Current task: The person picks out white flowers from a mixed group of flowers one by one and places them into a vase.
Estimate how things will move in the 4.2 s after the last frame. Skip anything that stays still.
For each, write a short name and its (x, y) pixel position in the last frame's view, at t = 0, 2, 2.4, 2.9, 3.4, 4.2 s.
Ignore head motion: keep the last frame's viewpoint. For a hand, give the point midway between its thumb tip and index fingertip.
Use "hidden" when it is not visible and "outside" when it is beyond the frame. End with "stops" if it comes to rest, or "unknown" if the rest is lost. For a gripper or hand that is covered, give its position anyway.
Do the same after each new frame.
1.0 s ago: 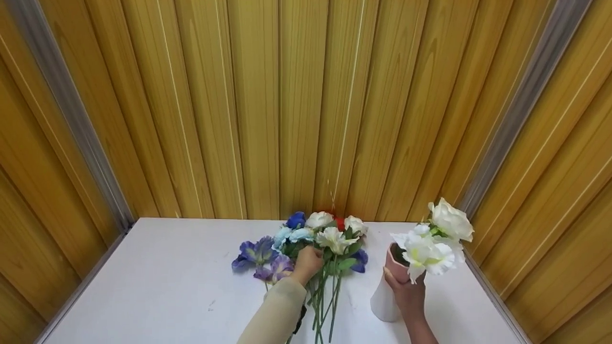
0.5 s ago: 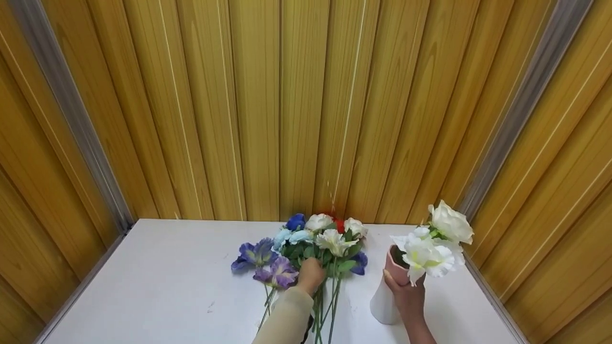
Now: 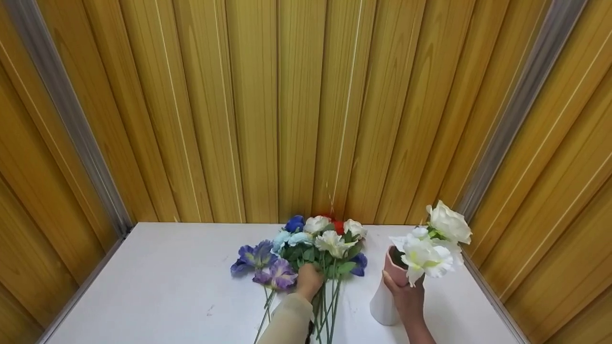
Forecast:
white rose with round dark leaves: (318, 226) hidden (320, 212) (308, 196) (311, 175) (337, 143)

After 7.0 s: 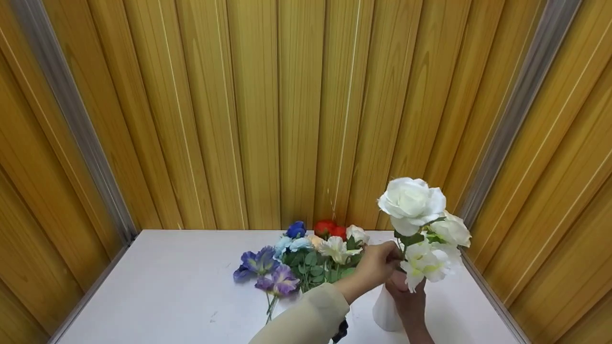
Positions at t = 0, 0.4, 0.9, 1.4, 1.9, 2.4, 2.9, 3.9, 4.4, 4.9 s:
white rose with round dark leaves: hidden (411, 222) (437, 234) (427, 250) (442, 252) stops

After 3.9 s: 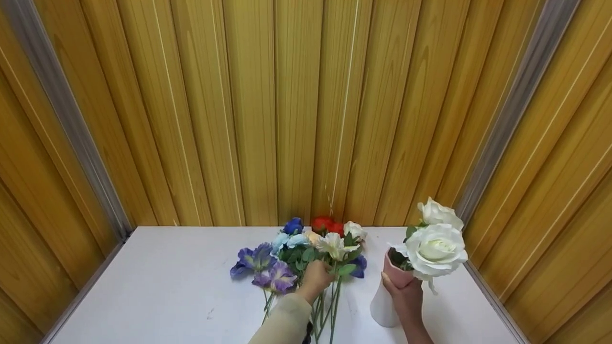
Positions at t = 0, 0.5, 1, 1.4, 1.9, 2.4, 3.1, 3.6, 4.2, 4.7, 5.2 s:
white iris with yellow center: (335, 246) (335, 246) (333, 245) (339, 242) (344, 232) (362, 200) (387, 167) (388, 179) (379, 196) (399, 204) (400, 211)
left hand: (339, 278) (338, 287) (337, 285) (338, 281) (340, 272) (361, 243) (388, 214) (396, 221) (392, 235) (397, 244) (399, 250)

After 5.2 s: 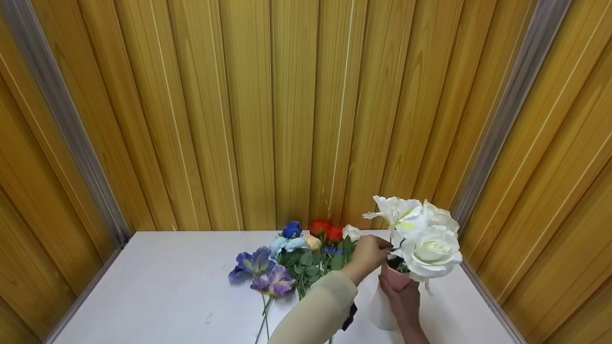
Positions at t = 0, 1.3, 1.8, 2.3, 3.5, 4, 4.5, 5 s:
white iris with yellow center: (397, 214) hidden (393, 235) stops

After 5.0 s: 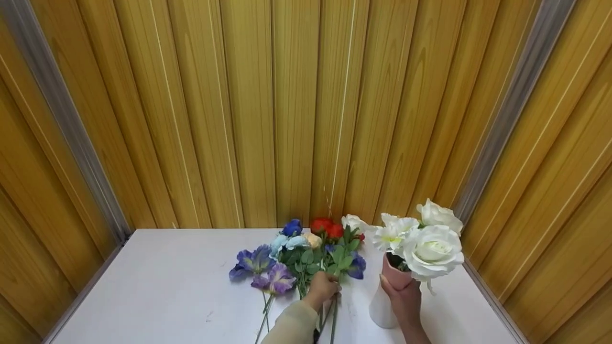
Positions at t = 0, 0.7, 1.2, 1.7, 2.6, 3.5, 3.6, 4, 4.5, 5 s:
white rose with pointed green leaves: (354, 225) (345, 177) (357, 135) (374, 108) (407, 150) (412, 167) (404, 171) (405, 182) (400, 201) (405, 214)
left hand: (343, 285) (345, 254) (358, 227) (380, 212) (397, 236) (400, 246) (400, 246) (400, 249) (399, 262) (397, 268)

